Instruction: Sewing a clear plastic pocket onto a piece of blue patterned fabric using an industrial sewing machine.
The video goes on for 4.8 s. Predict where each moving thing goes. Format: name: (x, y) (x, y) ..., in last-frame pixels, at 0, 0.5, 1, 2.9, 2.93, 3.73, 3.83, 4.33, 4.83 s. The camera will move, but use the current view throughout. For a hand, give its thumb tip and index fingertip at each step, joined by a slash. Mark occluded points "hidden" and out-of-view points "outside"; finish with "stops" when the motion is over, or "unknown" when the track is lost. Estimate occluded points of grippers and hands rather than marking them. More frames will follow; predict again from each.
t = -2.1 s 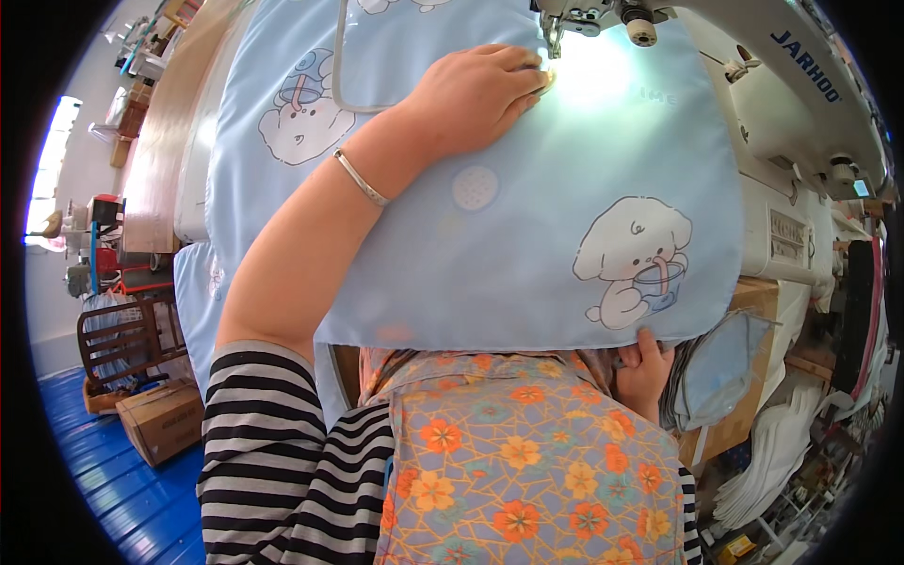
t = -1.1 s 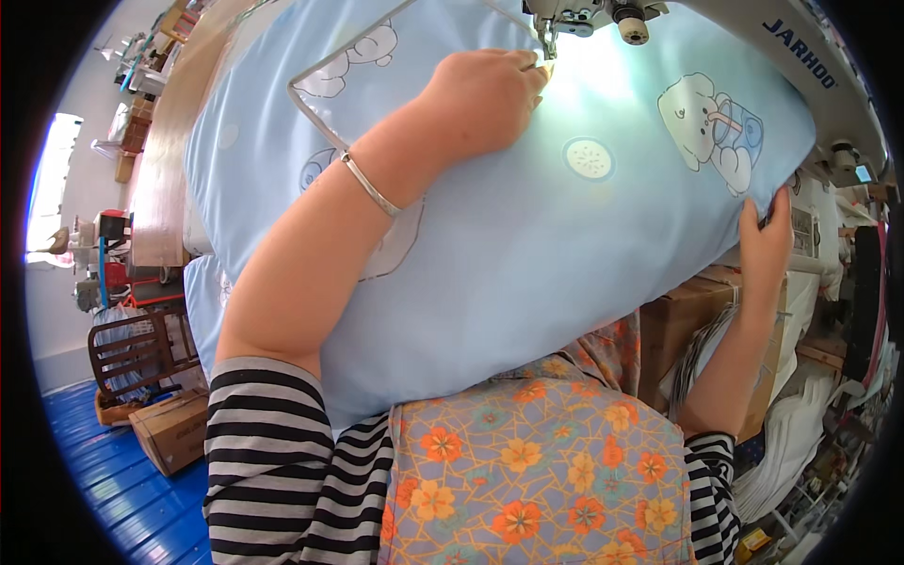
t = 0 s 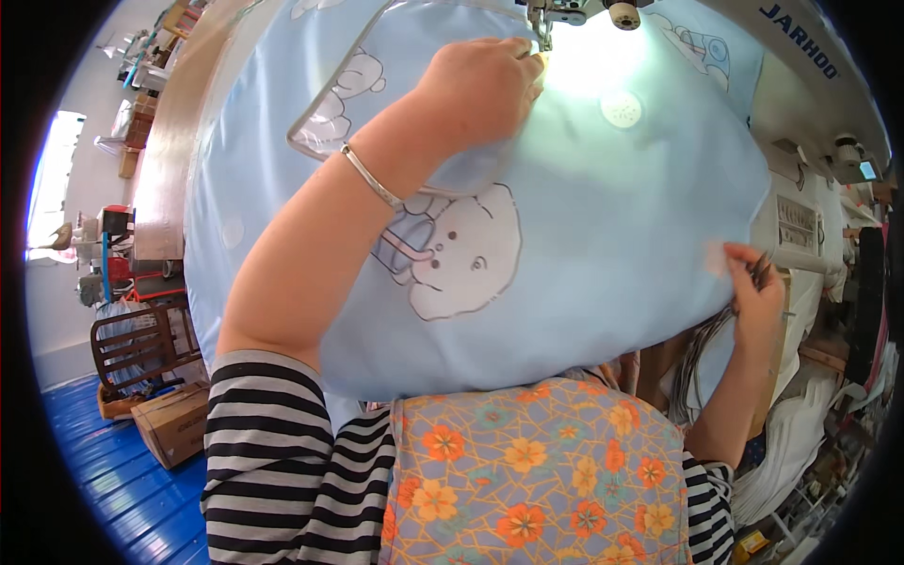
blue puppy-print fabric panel: (494, 162) (484, 157) (483, 140) (502, 113) (501, 114) (476, 129) (474, 131) (467, 150) (463, 150)
clear plastic pocket with grey trim: (410, 85) (424, 89) (428, 72) (434, 26) (433, 27) (409, 44) (409, 44) (404, 68) (426, 89)
small metal thread snips: (759, 268) (777, 212) (773, 232) (736, 279) (738, 274) (573, 313) (602, 315) (719, 277) (752, 173)
left hand: (528, 83)/(531, 63) (538, 95)/(538, 63) (541, 120)/(546, 82) (534, 94)/(533, 67) (534, 93)/(533, 66) (527, 86)/(525, 64) (522, 80)/(524, 65) (520, 80)/(525, 65) (528, 98)/(542, 70)
right hand: (731, 263)/(727, 251) (756, 206)/(754, 189) (752, 226)/(756, 205) (717, 252)/(739, 236) (718, 249)/(740, 232) (562, 316)/(561, 294) (572, 312)/(567, 295) (690, 270)/(682, 253) (739, 161)/(735, 147)

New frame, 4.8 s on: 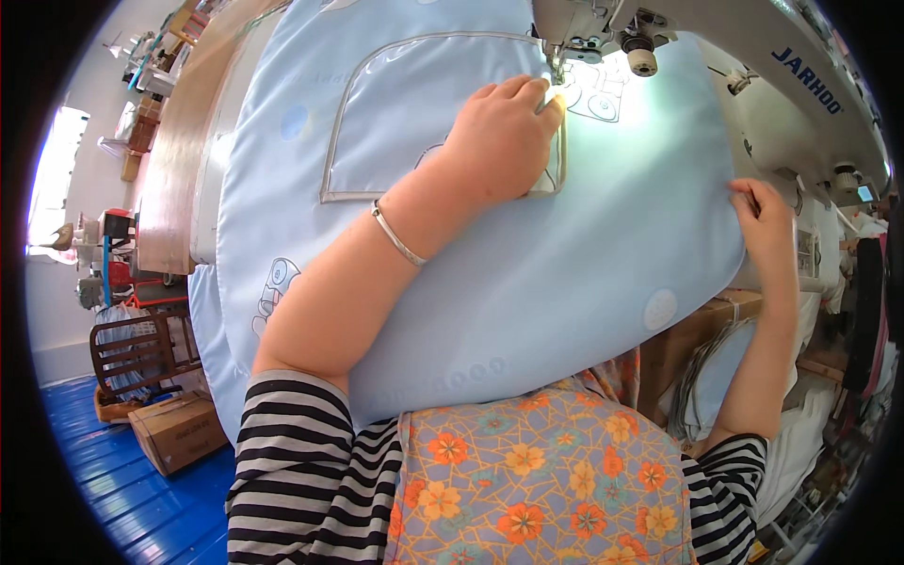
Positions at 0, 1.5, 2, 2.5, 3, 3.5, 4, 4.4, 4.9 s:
blue puppy-print fabric panel: (473, 177) (466, 165) (461, 158) (467, 124) (459, 111) (421, 117) (413, 127) (413, 127) (420, 84)
clear plastic pocket with grey trim: (438, 116) (450, 79) (447, 70) (452, 43) (450, 32) (450, 32) (450, 32) (450, 32) (434, 16)
small metal thread snips: (751, 202) (571, 160) (583, 160) (581, 119) (621, 140) (475, 130) (379, 85) (474, 111) (732, 171)
left hand: (540, 129)/(553, 101) (328, 155)/(346, 132) (325, 146)/(344, 124) (336, 109)/(350, 93) (332, 103)/(330, 78) (345, 104)/(339, 92) (341, 95)/(341, 99) (361, 150)/(355, 128) (435, 255)/(452, 205)
right hand: (740, 190)/(737, 176) (566, 154)/(569, 145) (578, 160)/(566, 137) (581, 124)/(567, 99) (620, 142)/(601, 112) (472, 148)/(468, 122) (372, 95)/(383, 83) (471, 128)/(473, 102) (711, 168)/(717, 150)

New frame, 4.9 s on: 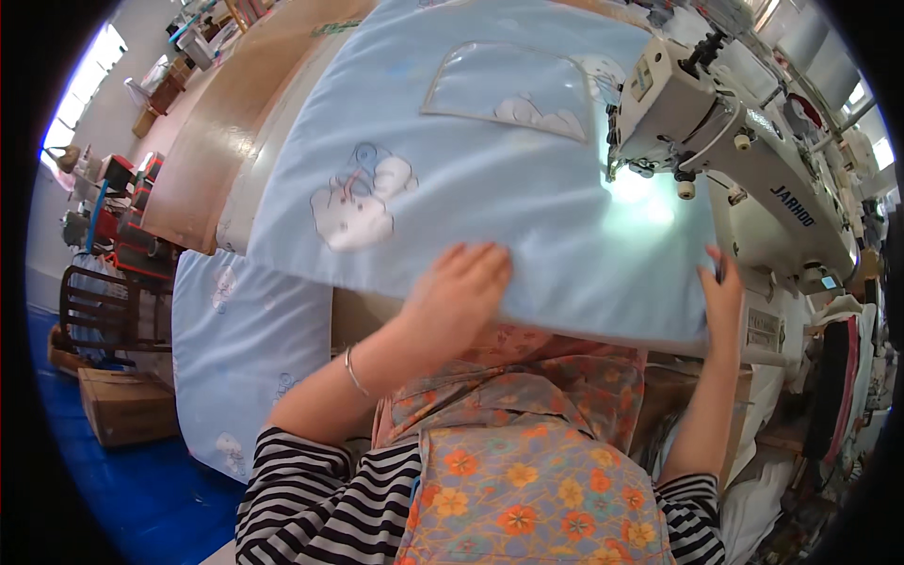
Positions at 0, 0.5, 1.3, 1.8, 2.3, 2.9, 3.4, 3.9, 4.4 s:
blue puppy-print fabric panel: (487, 148) (472, 32) hidden hidden hidden hidden hidden hidden hidden
clear plastic pocket with grey trim: (511, 89) (492, 6) hidden hidden hidden hidden hidden hidden hidden
blue puppy-print fabric panel: (247, 346) (247, 346) (247, 346) (206, 338) (343, 252) (437, 257) (523, 263) (501, 244) (564, 262)
small metal thread snips: (719, 266) (709, 206) (714, 226) (709, 241) (558, 299) (638, 294) hidden hidden hidden
left hand: (485, 302)/(510, 262) (492, 108)/(497, 99) (345, 342)/(320, 313) (203, 312)/(216, 305) (553, 172)/(557, 154) (565, 186)/(578, 160) (279, 155)/(257, 145) (282, 186)/(263, 168) (272, 180)/(259, 166)
right hand: (703, 262)/(709, 248) (698, 197)/(693, 191) (699, 225)/(690, 211) (691, 237)/(683, 222) (571, 294)/(545, 262) (640, 298)/(628, 275) (682, 371)/(679, 358) (693, 357)/(693, 346) (694, 359)/(692, 342)

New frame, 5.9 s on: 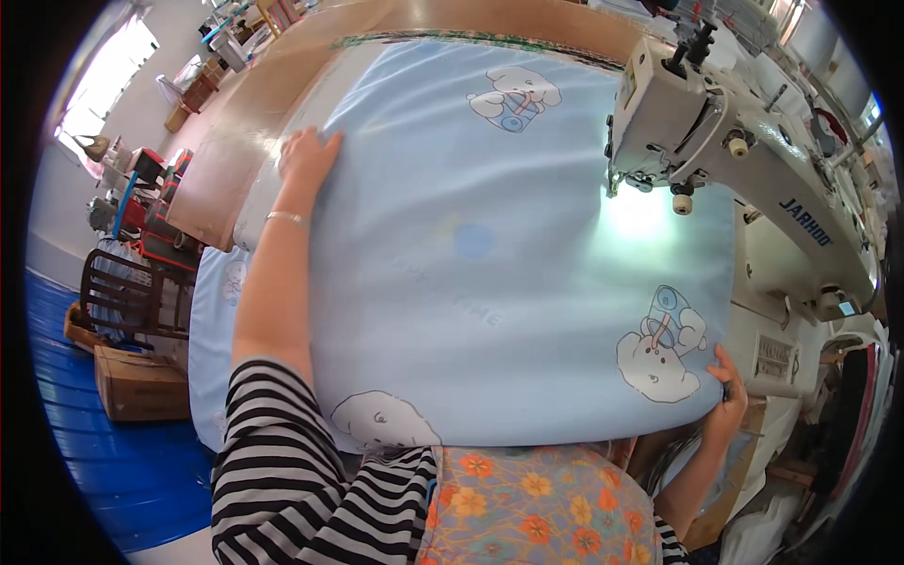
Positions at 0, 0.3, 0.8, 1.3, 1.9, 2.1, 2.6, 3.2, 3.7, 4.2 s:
blue puppy-print fabric panel: (508, 247) (497, 244) (501, 258) (496, 263) (498, 255) (500, 255) (497, 255) (516, 276) (511, 268) (496, 247)
left hand: (339, 134)/(315, 128) (320, 169)/(306, 154) (312, 170)/(302, 158) (537, 114)/(538, 98) (583, 100)/(568, 79) (585, 103)/(567, 82) (579, 102)/(567, 79) (553, 115)/(558, 99) (416, 146)/(404, 121) (284, 168)/(277, 170)
right hand: (709, 377)/(708, 373) (711, 370)/(710, 363) (711, 375)/(711, 368) (710, 386)/(711, 381) (709, 396)/(713, 392) (709, 402)/(714, 397) (708, 399)/(712, 395) (697, 399)/(697, 386) (692, 386)/(693, 375) (694, 384)/(695, 372)

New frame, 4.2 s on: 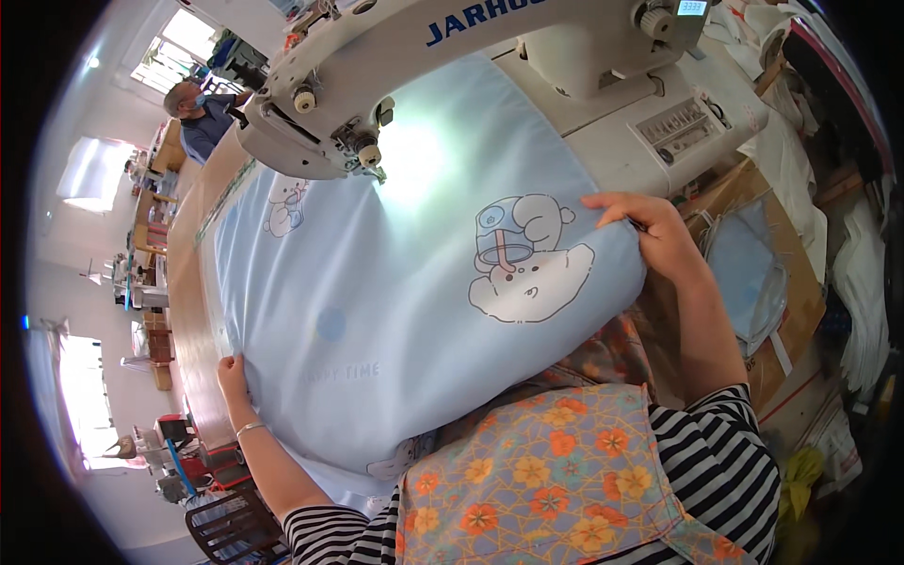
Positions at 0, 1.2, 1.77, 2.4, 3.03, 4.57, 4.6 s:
blue puppy-print fabric panel: (395, 275) (426, 284) (409, 304) (398, 290) stops
clear plastic pocket with grey trim: hidden (745, 280) (745, 266) (331, 358) (380, 391) (344, 297) (343, 297)
small metal thread snips: hidden hidden hidden hidden (482, 260) (423, 173) (424, 181)
left hand: (238, 353)/(237, 357) (471, 325)/(455, 266) (492, 323)/(484, 276) (449, 366)/(419, 330) (416, 258)/(423, 252) (410, 217)/(398, 193) (410, 217)/(399, 194)
right hand: (618, 232)/(603, 224) (643, 336)/(640, 333) (720, 276)/(724, 275) (460, 358)/(444, 356) (451, 263)/(441, 253) (415, 180)/(413, 173) (418, 184)/(412, 177)

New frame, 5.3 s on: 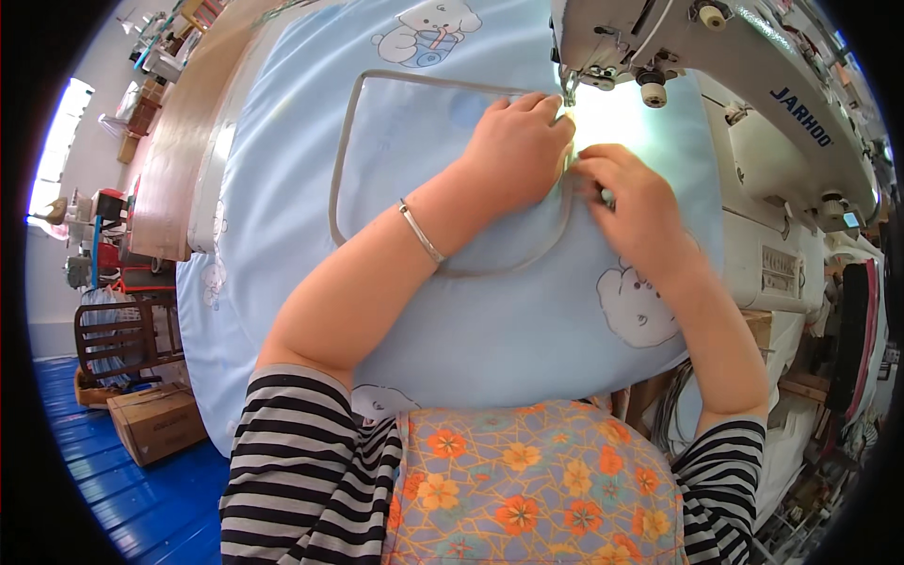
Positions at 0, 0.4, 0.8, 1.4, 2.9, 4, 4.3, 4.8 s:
blue puppy-print fabric panel: (466, 205) (466, 205) (459, 183) (460, 181) (486, 177) (493, 176) (500, 185) (484, 199)
clear plastic pocket with grey trim: (449, 172) (451, 162) (451, 139) (454, 129) (455, 120) (454, 83) (448, 86) (440, 99)
small metal thread snips: (600, 196) (573, 204) (571, 184) (577, 221) (692, 359) (619, 385) hidden hidden
left hand: (557, 145)/(562, 122) (498, 168)/(512, 138) (238, 261)/(222, 244) (356, 205)/(366, 195) (539, 183)/(566, 164) (537, 122)/(556, 114) (538, 125)/(559, 113) (540, 130)/(556, 114)
right hand: (593, 195)/(580, 172) (586, 202)/(570, 178) (586, 185)/(568, 157) (578, 216)/(568, 192) (667, 355)/(674, 346) (633, 357)/(641, 344) (688, 338)/(700, 325) (745, 236)/(763, 215)

